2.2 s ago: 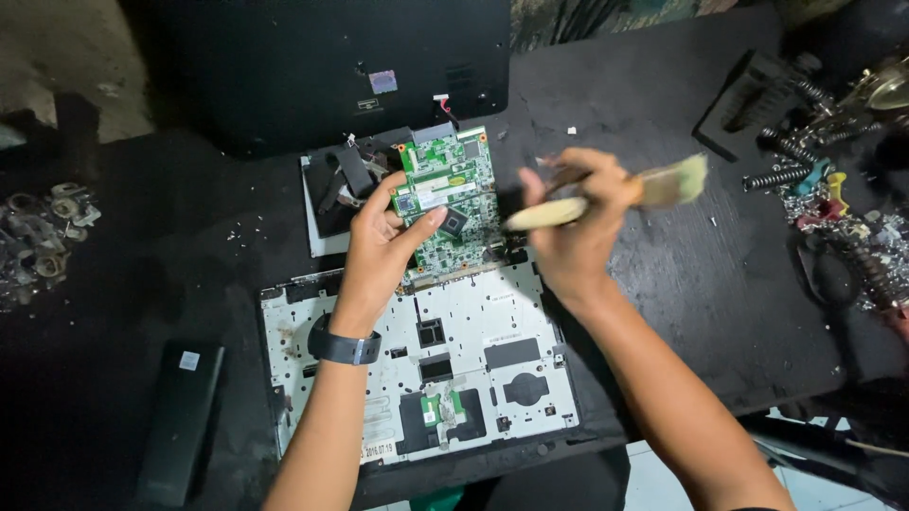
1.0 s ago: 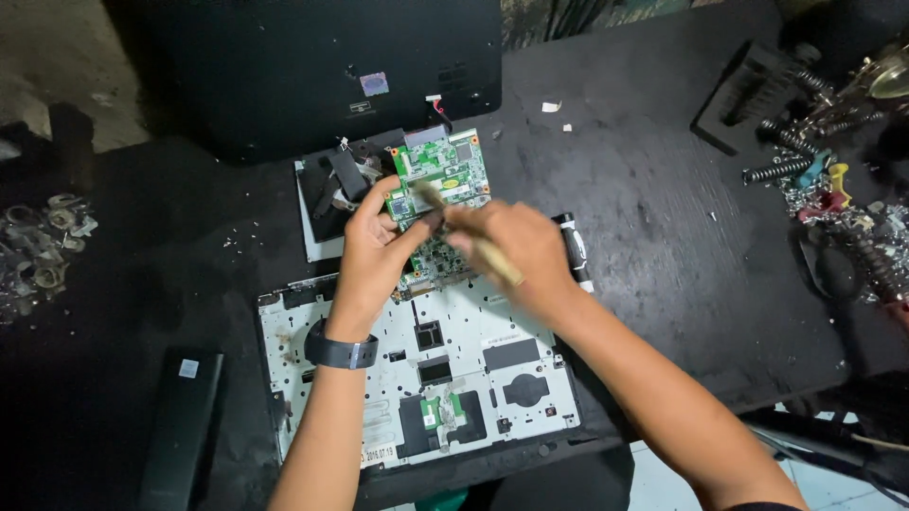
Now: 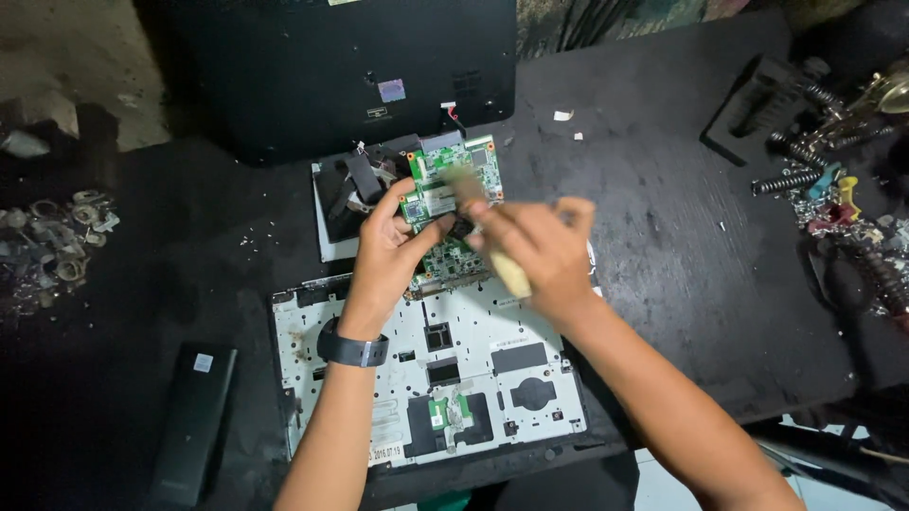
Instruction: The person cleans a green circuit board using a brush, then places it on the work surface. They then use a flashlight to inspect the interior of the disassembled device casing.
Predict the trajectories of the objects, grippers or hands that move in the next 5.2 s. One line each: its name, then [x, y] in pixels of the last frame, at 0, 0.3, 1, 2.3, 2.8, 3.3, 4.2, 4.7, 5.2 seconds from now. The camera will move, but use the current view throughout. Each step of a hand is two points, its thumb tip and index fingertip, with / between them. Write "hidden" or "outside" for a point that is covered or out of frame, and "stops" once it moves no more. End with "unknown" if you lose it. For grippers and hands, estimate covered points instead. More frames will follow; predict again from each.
wooden-handled paintbrush: [489, 230] [505, 216] [521, 224] [513, 206] [480, 206] [469, 234] [474, 234] [512, 213] [547, 226]
right hand: [473, 231]/[479, 213] [492, 214]/[495, 204] [506, 213]/[506, 202] [492, 211]/[494, 185] [465, 217]/[463, 185] [453, 250]/[450, 222] [464, 242]/[452, 219] [501, 213]/[491, 192] [539, 208]/[534, 219]

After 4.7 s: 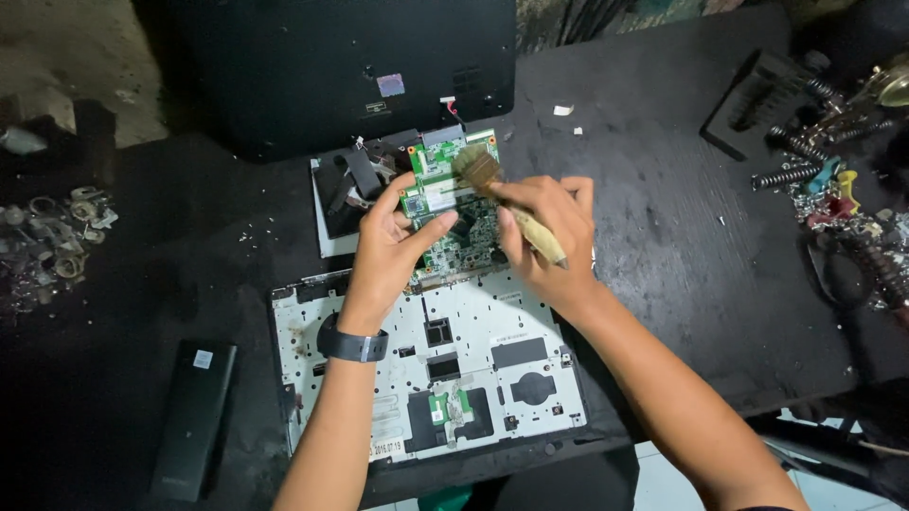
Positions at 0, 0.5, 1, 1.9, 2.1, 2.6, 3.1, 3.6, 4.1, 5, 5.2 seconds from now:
wooden-handled paintbrush: [511, 209] [547, 221] [539, 237] [477, 282] [489, 266] [480, 263] [461, 292] [521, 235] [536, 236] [542, 210] [472, 283]
left hand: [437, 225]/[411, 184] [445, 222]/[417, 179] [443, 212]/[416, 176] [417, 194]/[415, 180] [418, 189]/[419, 175] [413, 191]/[415, 174] stops
right hand: [500, 209]/[491, 188] [539, 204]/[534, 215] [528, 215]/[536, 242] [440, 284]/[453, 266] [454, 276]/[477, 249] [456, 261]/[466, 261] [440, 288]/[454, 300] [511, 219]/[517, 229] [527, 212]/[532, 237] [532, 196]/[536, 205] [455, 282]/[467, 284]

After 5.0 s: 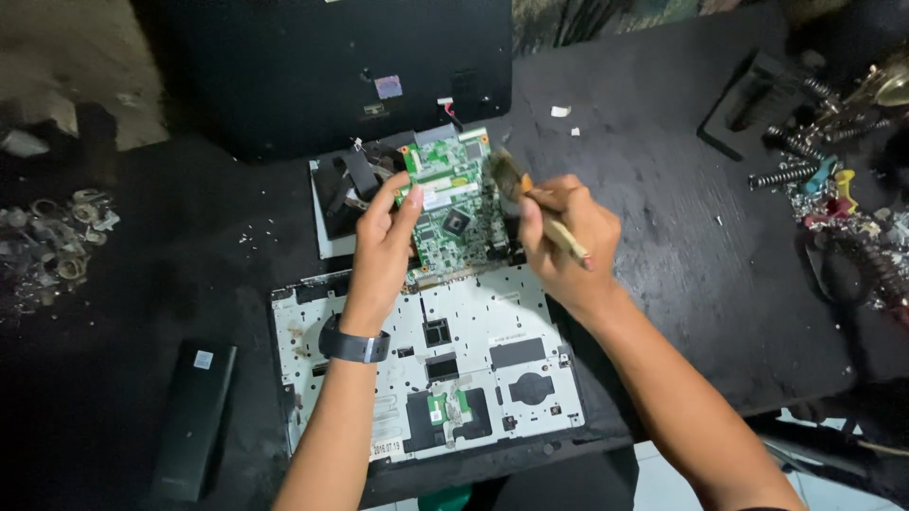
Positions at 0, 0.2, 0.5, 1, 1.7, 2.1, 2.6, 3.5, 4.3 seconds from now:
wooden-handled paintbrush: [540, 210] [470, 283] [504, 229] [476, 257] [508, 266] [474, 307] [493, 295] [495, 252] [455, 284]
left hand: [416, 196]/[418, 181] [414, 197]/[412, 182] [416, 196]/[415, 181] [414, 195]/[413, 179] [411, 190]/[399, 160] [412, 191]/[397, 163] [411, 194]/[400, 162] [416, 193]/[406, 159] [406, 195]/[397, 159]
right hand: [529, 196]/[534, 205] [452, 282]/[465, 285] [487, 223]/[497, 222] [460, 260]/[472, 253] [491, 250]/[503, 269] [459, 301]/[470, 315] [474, 295]/[495, 303] [473, 242]/[479, 246] [443, 282]/[453, 286]

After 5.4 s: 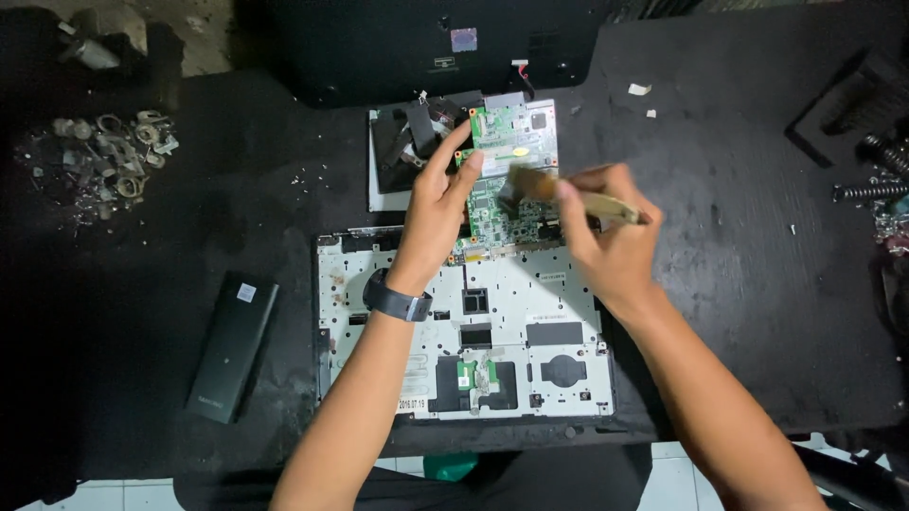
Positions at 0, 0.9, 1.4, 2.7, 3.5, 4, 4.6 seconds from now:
green circuit board: [511, 176] [501, 190] [484, 219] [523, 174] [507, 152] [515, 150] [515, 150]
wooden-handled paintbrush: [575, 197] [673, 172] [675, 179] [657, 169] [664, 116] [690, 190] [690, 190]
black and white screwdriver: [638, 250] [638, 250] [638, 250] [638, 250] [638, 250] [638, 250] [632, 188]
left hand: [481, 154]/[475, 113] [489, 152]/[471, 120] [474, 212]/[441, 177] [480, 165]/[465, 160] [431, 154]/[410, 131] [505, 210]/[506, 200] [566, 254]/[572, 224]
right hand: [562, 182]/[567, 184] [691, 145]/[672, 175] [692, 149]/[674, 185] [604, 195]/[637, 204] [637, 114]/[638, 97] [624, 250]/[658, 202] [637, 200]/[701, 152]

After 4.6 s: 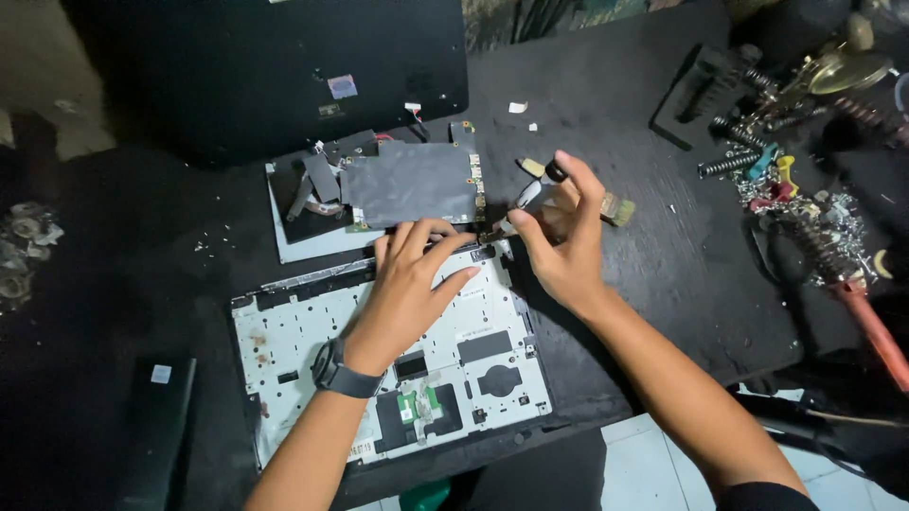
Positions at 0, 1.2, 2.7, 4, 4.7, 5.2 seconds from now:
black and white screwdriver: [527, 197] [511, 217] [492, 221] [508, 218] [510, 215] [524, 225]
right hand: [528, 209]/[567, 158] [500, 229]/[531, 192] [477, 243]/[503, 194] [493, 234]/[515, 185] [493, 231]/[524, 175] [495, 247]/[567, 187]

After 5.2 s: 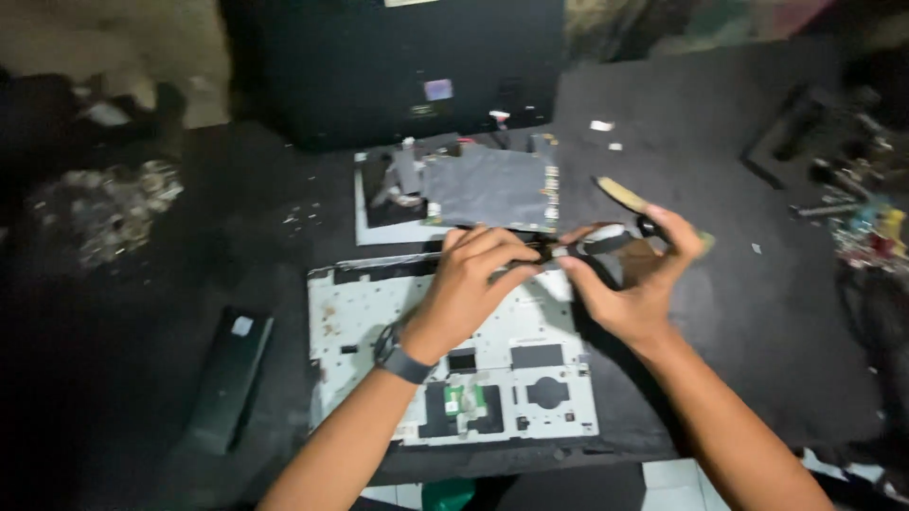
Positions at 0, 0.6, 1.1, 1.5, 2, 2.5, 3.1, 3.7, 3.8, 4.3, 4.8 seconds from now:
black and white screwdriver: [599, 238] [582, 240] [587, 240] [470, 249] [296, 237] [295, 241] [289, 266] [287, 277] [291, 278] [295, 269] [295, 270]
left hand: [534, 267]/[538, 259] [323, 208]/[316, 184] [287, 237]/[288, 215] [401, 369]/[355, 305] [392, 362]/[356, 304] [389, 361]/[356, 311] [385, 361]/[357, 317] [384, 366]/[356, 322] [385, 364]/[353, 310] [386, 364]/[356, 314] [386, 365]/[357, 315]
right hand: [563, 257]/[650, 207] [557, 248]/[618, 217] [563, 249]/[629, 220] [437, 268]/[493, 200] [291, 257]/[290, 195] [292, 260]/[283, 202] [301, 277]/[263, 248] [286, 277]/[252, 255] [296, 283]/[257, 263] [302, 285]/[275, 246] [301, 283]/[277, 248]

